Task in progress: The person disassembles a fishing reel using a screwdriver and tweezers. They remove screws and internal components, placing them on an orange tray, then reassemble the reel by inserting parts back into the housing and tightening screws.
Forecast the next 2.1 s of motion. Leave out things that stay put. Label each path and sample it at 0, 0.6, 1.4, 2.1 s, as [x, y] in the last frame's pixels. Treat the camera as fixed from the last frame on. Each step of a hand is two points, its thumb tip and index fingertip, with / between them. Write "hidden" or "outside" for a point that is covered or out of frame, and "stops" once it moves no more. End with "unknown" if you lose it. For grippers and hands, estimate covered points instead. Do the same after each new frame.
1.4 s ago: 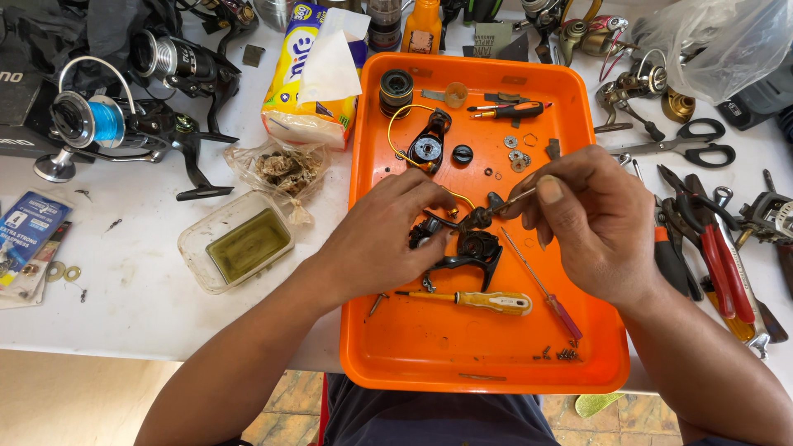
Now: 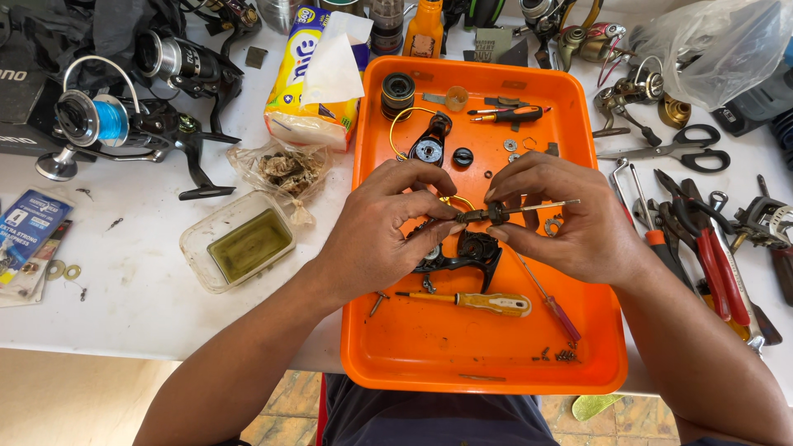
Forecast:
metal reel main shaft: [511, 211] [476, 174] [482, 165] [496, 184]
small dark ring bearing: [497, 212] [576, 157] [526, 213] [536, 242]
left hand: [462, 223]/[456, 220] [439, 195]/[431, 194] [434, 189]/[424, 189] [449, 204]/[443, 201]
right hand: [488, 230]/[492, 198] [562, 165]/[588, 143] [526, 221]/[531, 206] [547, 247]/[545, 234]

